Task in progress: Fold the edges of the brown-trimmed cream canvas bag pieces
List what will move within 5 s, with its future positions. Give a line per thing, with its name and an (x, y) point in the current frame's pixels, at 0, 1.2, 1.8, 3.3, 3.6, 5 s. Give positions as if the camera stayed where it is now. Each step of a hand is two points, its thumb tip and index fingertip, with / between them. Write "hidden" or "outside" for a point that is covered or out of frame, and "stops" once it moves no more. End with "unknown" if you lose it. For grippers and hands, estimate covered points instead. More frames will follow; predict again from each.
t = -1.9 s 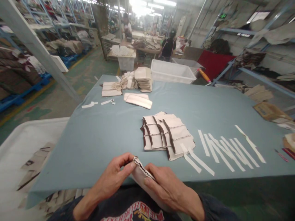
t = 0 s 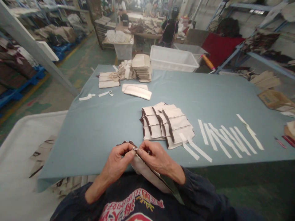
brown-lined cream canvas bag piece: (145, 170) (147, 170) (146, 170) (144, 163) (139, 162) hidden
white fabric strip: (189, 149) (189, 149) (189, 149) (189, 149) (189, 149) (189, 138)
left hand: (134, 150)/(135, 158) (138, 156)/(139, 165) (143, 156)/(139, 165) (138, 150)/(136, 159) (135, 146)/(134, 155) unknown
right hand: (136, 150)/(142, 156) (140, 156)/(145, 157) (138, 157)/(145, 157) (138, 142)/(139, 146) (136, 150)/(139, 151) (189, 138)/(189, 137)

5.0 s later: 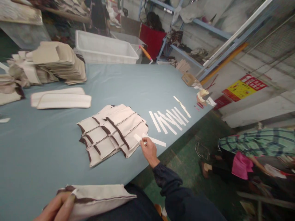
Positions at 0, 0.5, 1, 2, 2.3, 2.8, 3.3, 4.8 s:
white fabric strip: (141, 141) (148, 146) (134, 145) outside hidden hidden hidden hidden
right hand: (141, 142)/(141, 140) (137, 140)/(139, 138) (132, 142)/(132, 143) outside outside outside outside outside

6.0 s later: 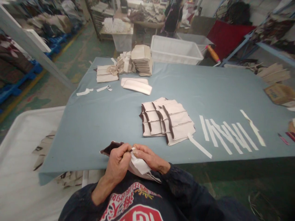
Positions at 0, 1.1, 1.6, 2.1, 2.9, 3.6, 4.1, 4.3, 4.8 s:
brown-lined cream canvas bag piece: (132, 167) (126, 161) (120, 170) (127, 159) (133, 153) (129, 155) (132, 162) (125, 149) (126, 156)
white fabric strip: (140, 165) (135, 167) (128, 172) (129, 175) (135, 169) (135, 173) (121, 180) (110, 163) (103, 172)
left hand: (130, 153)/(130, 160) (126, 141)/(126, 146) (130, 155)/(133, 158) (122, 151)/(125, 155) (124, 148)/(131, 147) (132, 152)/(128, 160) (120, 153)/(105, 165) (108, 132)/(99, 140) (120, 138)/(127, 140)
right hand: (133, 151)/(137, 156) (136, 169)/(144, 176) (118, 155)/(121, 152) (119, 135)/(131, 152) (130, 147)/(137, 152) (133, 151)/(136, 154) (141, 151)/(146, 141) (136, 144)/(143, 137) (126, 145)/(135, 140)

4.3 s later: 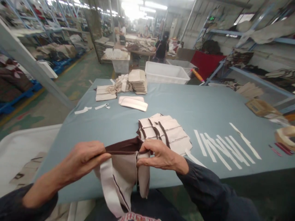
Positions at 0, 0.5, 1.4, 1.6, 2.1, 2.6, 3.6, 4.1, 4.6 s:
brown-lined cream canvas bag piece: (124, 172) (126, 180) (129, 198) (129, 199) (127, 200) (132, 200) (128, 185) (126, 179) (128, 173)
white fabric strip: (109, 189) (102, 200) outside outside hidden hidden hidden hidden hidden
left hand: (108, 154)/(98, 164) (121, 160)/(127, 162) (129, 171)/(127, 180) (129, 172)/(130, 181) (127, 176)/(129, 186) (132, 174)/(132, 182) (128, 166)/(128, 173) (126, 160)/(129, 163) (122, 160)/(130, 161)
right hand: (135, 165)/(142, 157) (126, 168)/(134, 162) (132, 177)/(137, 174) (133, 174)/(135, 172) (134, 177)/(135, 176) (136, 174)/(138, 174) (135, 164)/(133, 165) (133, 159)/(132, 159) (132, 162)/(131, 161)

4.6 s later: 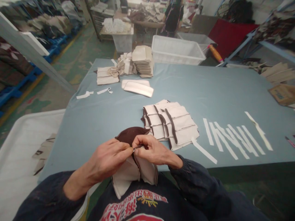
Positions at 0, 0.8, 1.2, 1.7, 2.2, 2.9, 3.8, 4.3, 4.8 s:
brown-lined cream canvas bag piece: (132, 165) (125, 160) (125, 161) (124, 167) (123, 167) (128, 163) (127, 161) (127, 160) (124, 164)
left hand: (126, 151)/(134, 153) (126, 148)/(125, 153) (128, 154)/(121, 161) (125, 151)/(116, 160) (110, 162)/(101, 178) (123, 154)/(123, 148) (124, 145)/(126, 149) (120, 144)/(127, 146) (125, 142)/(121, 150)
right hand: (136, 153)/(135, 152) (135, 147)/(133, 147) (130, 155)/(134, 154) (125, 160)/(131, 157) (134, 154)/(139, 146) (124, 152)/(127, 152) (126, 150)/(131, 144) (129, 144)/(131, 144) (125, 146)/(130, 146)

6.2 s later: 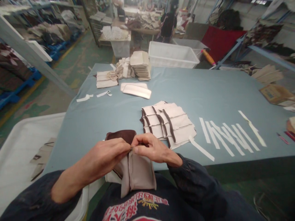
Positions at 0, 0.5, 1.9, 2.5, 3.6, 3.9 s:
brown-lined cream canvas bag piece: (132, 165) (134, 165) (129, 174) (131, 170) (133, 159) (133, 155)
left hand: (124, 150)/(128, 155) (123, 153)/(127, 154) (121, 151)/(116, 167) (119, 164)/(107, 177) unknown
right hand: (134, 151)/(135, 154) (136, 153)/(134, 155) (126, 163)/(128, 163) (137, 158)/(141, 149) unknown

